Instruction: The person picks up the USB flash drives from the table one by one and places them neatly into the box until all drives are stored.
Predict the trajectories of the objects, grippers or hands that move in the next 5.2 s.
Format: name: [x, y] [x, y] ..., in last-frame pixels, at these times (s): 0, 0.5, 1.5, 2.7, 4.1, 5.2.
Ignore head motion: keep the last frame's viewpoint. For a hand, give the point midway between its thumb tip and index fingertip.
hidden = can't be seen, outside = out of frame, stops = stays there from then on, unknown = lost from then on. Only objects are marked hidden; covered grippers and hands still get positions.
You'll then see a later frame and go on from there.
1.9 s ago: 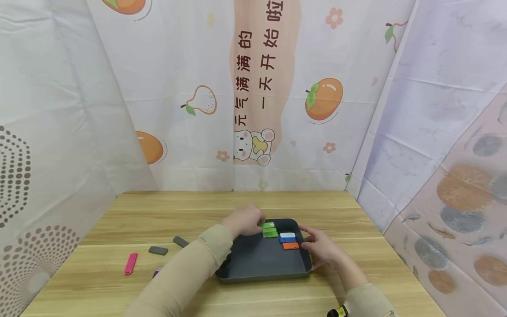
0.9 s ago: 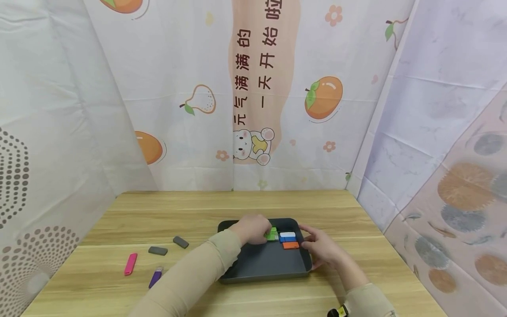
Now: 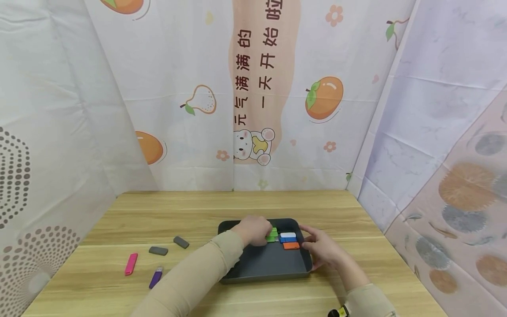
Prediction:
left hand: [261, 242] [261, 241] [253, 224] [225, 218] [181, 240] [172, 249]

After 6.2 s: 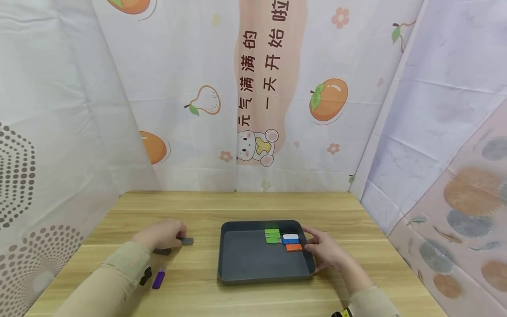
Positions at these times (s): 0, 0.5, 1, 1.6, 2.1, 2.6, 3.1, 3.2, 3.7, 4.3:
gray USB flash drive: [186, 241] [183, 225] [199, 222] [225, 219] [243, 220] [257, 221] [269, 225] [271, 226] [275, 237] [277, 247]
left hand: [176, 247] [174, 233] [190, 229] [217, 226] [236, 226] [250, 227] [260, 230] [262, 232] [267, 241] [267, 250]

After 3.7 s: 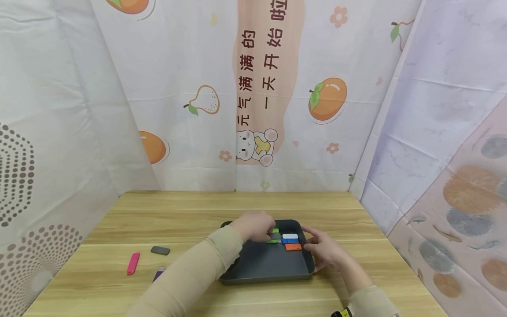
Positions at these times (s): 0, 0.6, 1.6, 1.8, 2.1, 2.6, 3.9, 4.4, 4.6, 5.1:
gray USB flash drive: [274, 236] [276, 246] stops
left hand: [267, 240] [266, 249] [268, 251] [268, 250] [268, 250] [271, 243] [260, 231] [249, 226] [243, 225] [231, 224]

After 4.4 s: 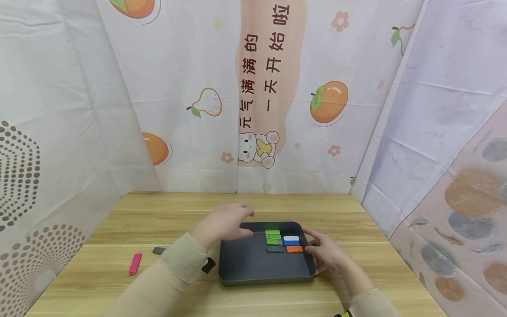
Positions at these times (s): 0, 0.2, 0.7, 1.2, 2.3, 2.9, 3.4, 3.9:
left hand: [251, 227] [245, 226] [233, 226] [215, 227] [169, 240] [164, 252] [158, 257] [156, 257]

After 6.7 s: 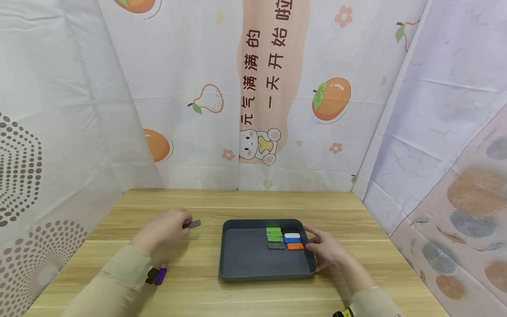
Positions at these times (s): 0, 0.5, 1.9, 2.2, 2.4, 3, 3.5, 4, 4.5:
gray USB flash drive: [193, 224] [203, 217] [247, 207] [253, 208] [256, 209] [261, 219] [261, 228] stops
left hand: [184, 231] [196, 223] [241, 213] [248, 213] [250, 214] [253, 223] [252, 230] stops

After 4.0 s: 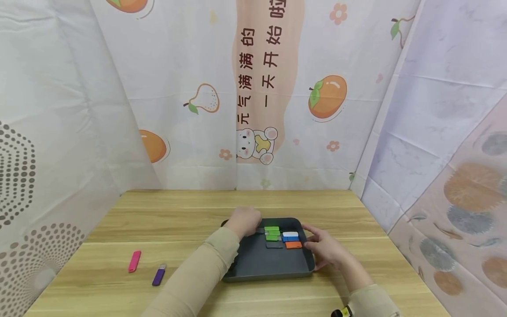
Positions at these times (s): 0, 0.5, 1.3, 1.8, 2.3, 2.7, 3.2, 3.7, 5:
left hand: [250, 229] [253, 229] [253, 226] [252, 222] [245, 219] [238, 217] [225, 216] [206, 216] [158, 237]

